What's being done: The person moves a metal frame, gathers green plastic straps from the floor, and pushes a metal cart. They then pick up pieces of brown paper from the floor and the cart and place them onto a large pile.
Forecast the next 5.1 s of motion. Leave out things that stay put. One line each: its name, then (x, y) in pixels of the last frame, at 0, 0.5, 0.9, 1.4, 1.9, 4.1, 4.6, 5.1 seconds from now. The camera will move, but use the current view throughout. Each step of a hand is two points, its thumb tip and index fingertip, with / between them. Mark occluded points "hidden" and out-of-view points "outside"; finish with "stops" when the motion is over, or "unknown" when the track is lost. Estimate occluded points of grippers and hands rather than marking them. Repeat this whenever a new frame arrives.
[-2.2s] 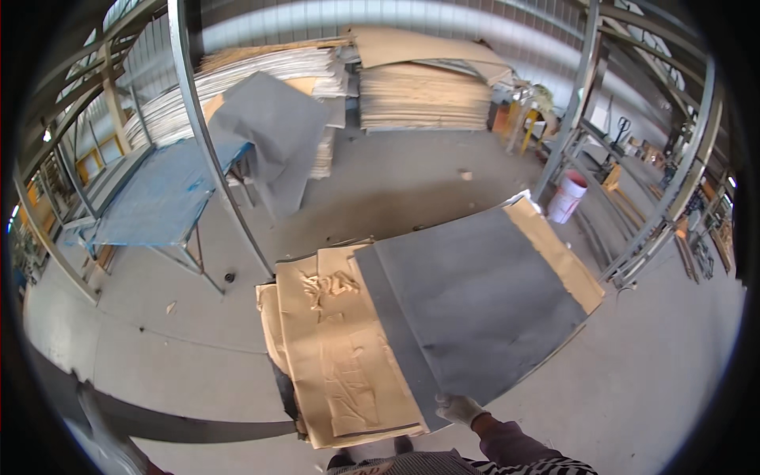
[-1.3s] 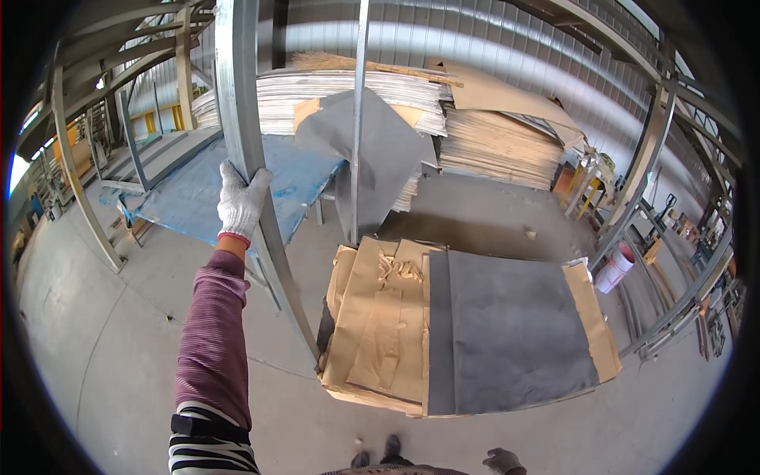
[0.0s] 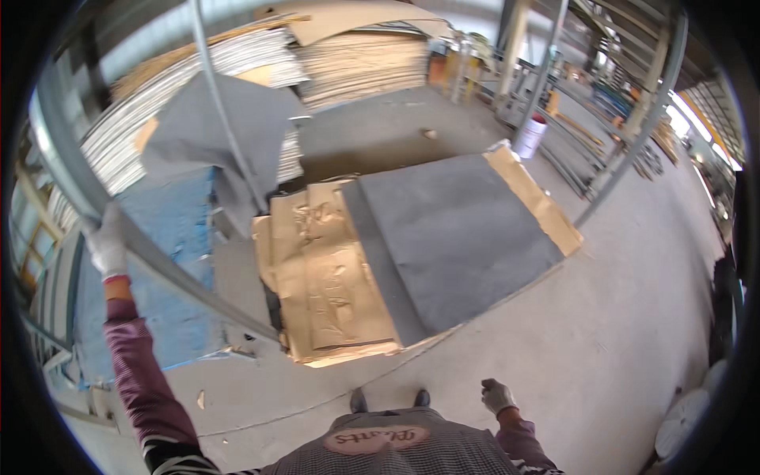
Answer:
metal cart with upright posts and sheet-covered deck: (410, 252) (456, 261) (436, 250) stops
left hand: (114, 204)/(97, 213) (220, 268)/(196, 269) (531, 246)/(508, 233) (657, 185)/(644, 168) (640, 168)/(634, 156) (504, 106)/(498, 110) (484, 110)/(486, 117) (454, 120)/(455, 126)
right hand: (483, 392)/(482, 386) (563, 414)/(558, 418) (644, 332)/(642, 329) (656, 384)/(653, 386) (682, 243)/(680, 241) (498, 88)/(501, 100) (455, 75)/(451, 74) (381, 81)/(371, 82)

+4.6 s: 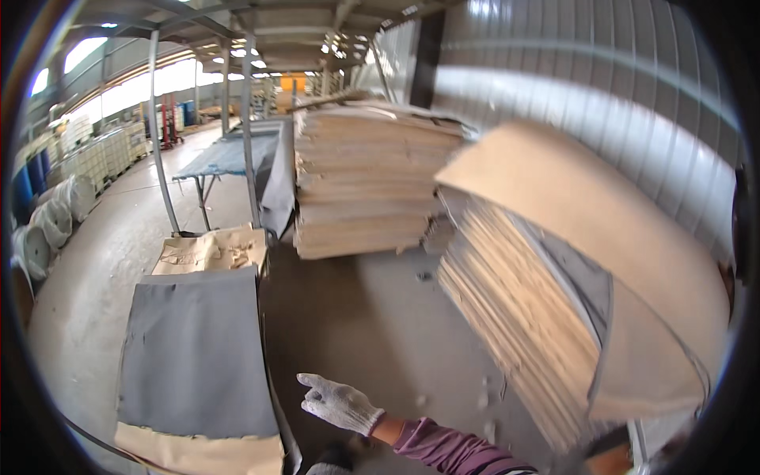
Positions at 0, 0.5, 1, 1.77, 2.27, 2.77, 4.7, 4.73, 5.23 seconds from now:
large loose gray sheet: (279, 184) (279, 184) (281, 178) (256, 174) (352, 129) (489, 88) hidden hidden hidden
roll of brown tape: hidden hidden hidden hidden hidden hidden (378, 436) (378, 436) outside
left hand: (249, 472)/(238, 465) (246, 383)/(246, 386) (267, 334)/(271, 336) (253, 259)/(259, 265) (317, 244)/(319, 247) (439, 80)/(437, 76) (453, 416)/(453, 429) (453, 415)/(453, 429) (443, 468)/outside
right hand: (305, 404)/(298, 382) (319, 238)/(328, 232) (281, 201)/(294, 196) (269, 211)/(270, 213) (293, 168)/(291, 164) (559, 125)/(554, 125) (375, 429)/(368, 431) (372, 430)/(365, 432) outside

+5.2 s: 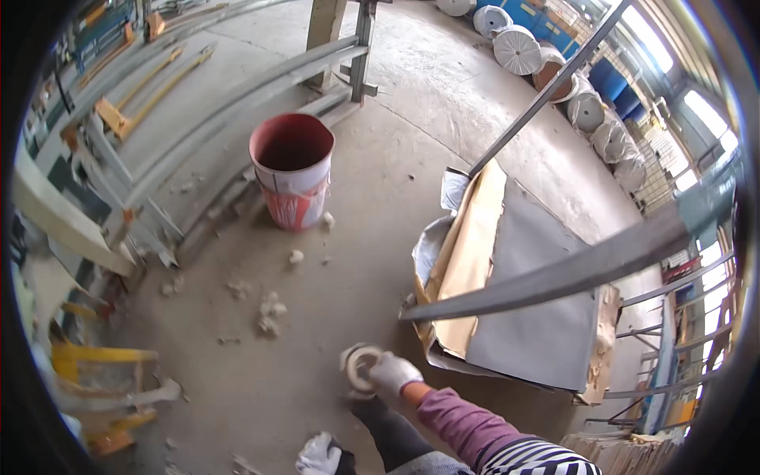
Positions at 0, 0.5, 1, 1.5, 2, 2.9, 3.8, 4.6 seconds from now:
roll of brown tape: (363, 368) (405, 194) (459, 149) (447, 153) (475, 190) hidden (518, 147) (518, 147)
left hand: (333, 449)/(321, 435) (220, 357)/(214, 357) (340, 62)/(337, 59) (443, 102)/(449, 103) (462, 94)/(459, 93) (462, 103)/(461, 105) (491, 70)/(488, 69) (549, 102)/(545, 100)
right hand: (379, 367)/(383, 369) (412, 198)/(414, 208) (463, 146)/(462, 155) (458, 148)/(459, 155) (482, 186)/(483, 190) (467, 198)/(467, 203) (536, 162)/(534, 168) (617, 197)/(615, 199)

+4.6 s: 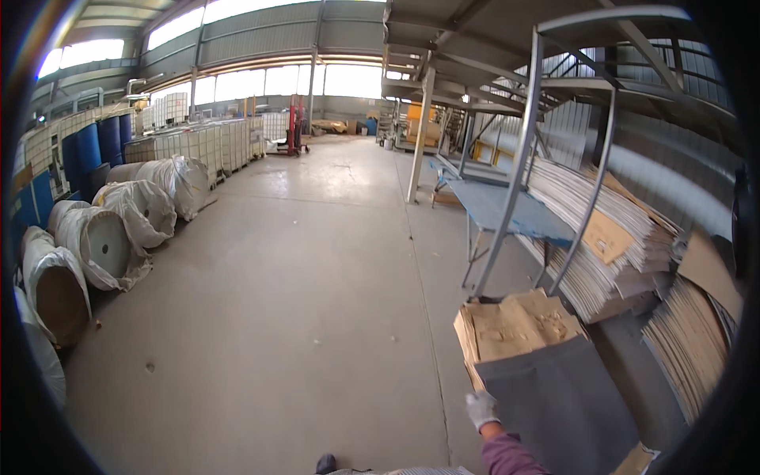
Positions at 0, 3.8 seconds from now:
right hand: (468, 398)/(470, 400) outside

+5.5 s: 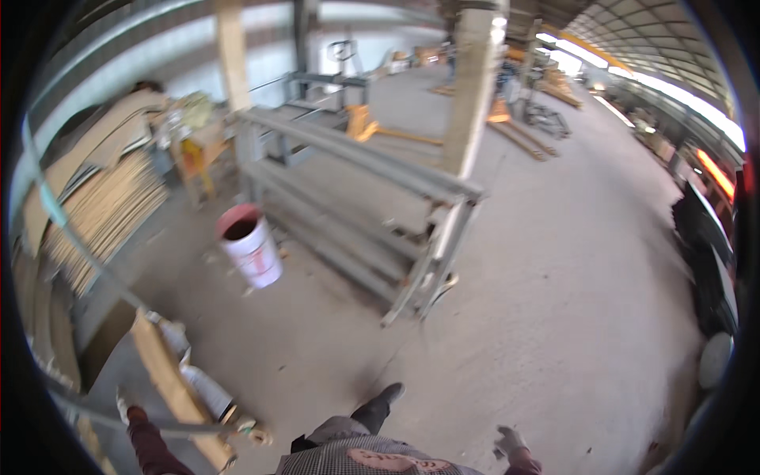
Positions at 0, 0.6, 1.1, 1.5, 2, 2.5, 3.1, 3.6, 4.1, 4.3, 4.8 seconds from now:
left hand: (142, 381)/(136, 374) (521, 280)/(516, 279) (488, 235)/(479, 235) (540, 189)/(536, 192) (535, 169)/(529, 172) (590, 148)/(586, 149) (599, 141)/(596, 142) (616, 131)/(615, 130) (594, 136)/(591, 136) (599, 135)/(597, 136) (605, 127)/(603, 127)
right hand: (504, 447)/(505, 434) (538, 424)/(533, 431) (608, 251)/(607, 258) (618, 279)/(617, 283) (626, 193)/(624, 191) (640, 227)/(640, 231) (635, 158)/(635, 161) (643, 186)/(642, 188) (641, 148)/(640, 150) (641, 160)/(642, 162) (639, 153)/(639, 155)

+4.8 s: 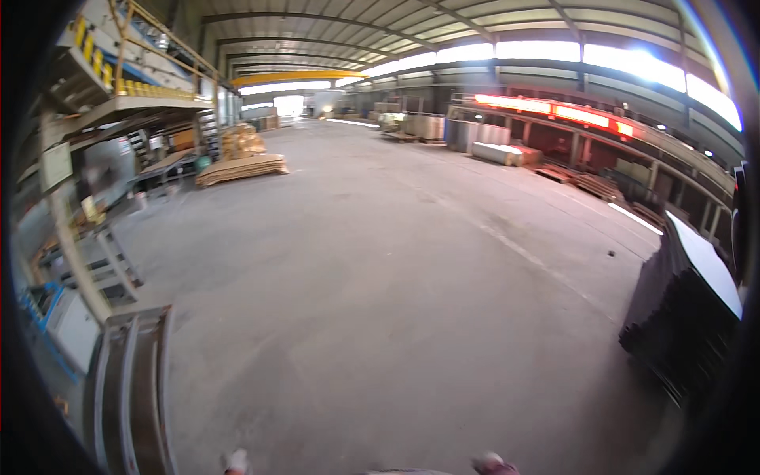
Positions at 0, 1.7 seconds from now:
left hand: (241, 458)/(239, 458) (341, 167)/(342, 169)
right hand: (470, 463)/(474, 465) (402, 242)/(403, 245)

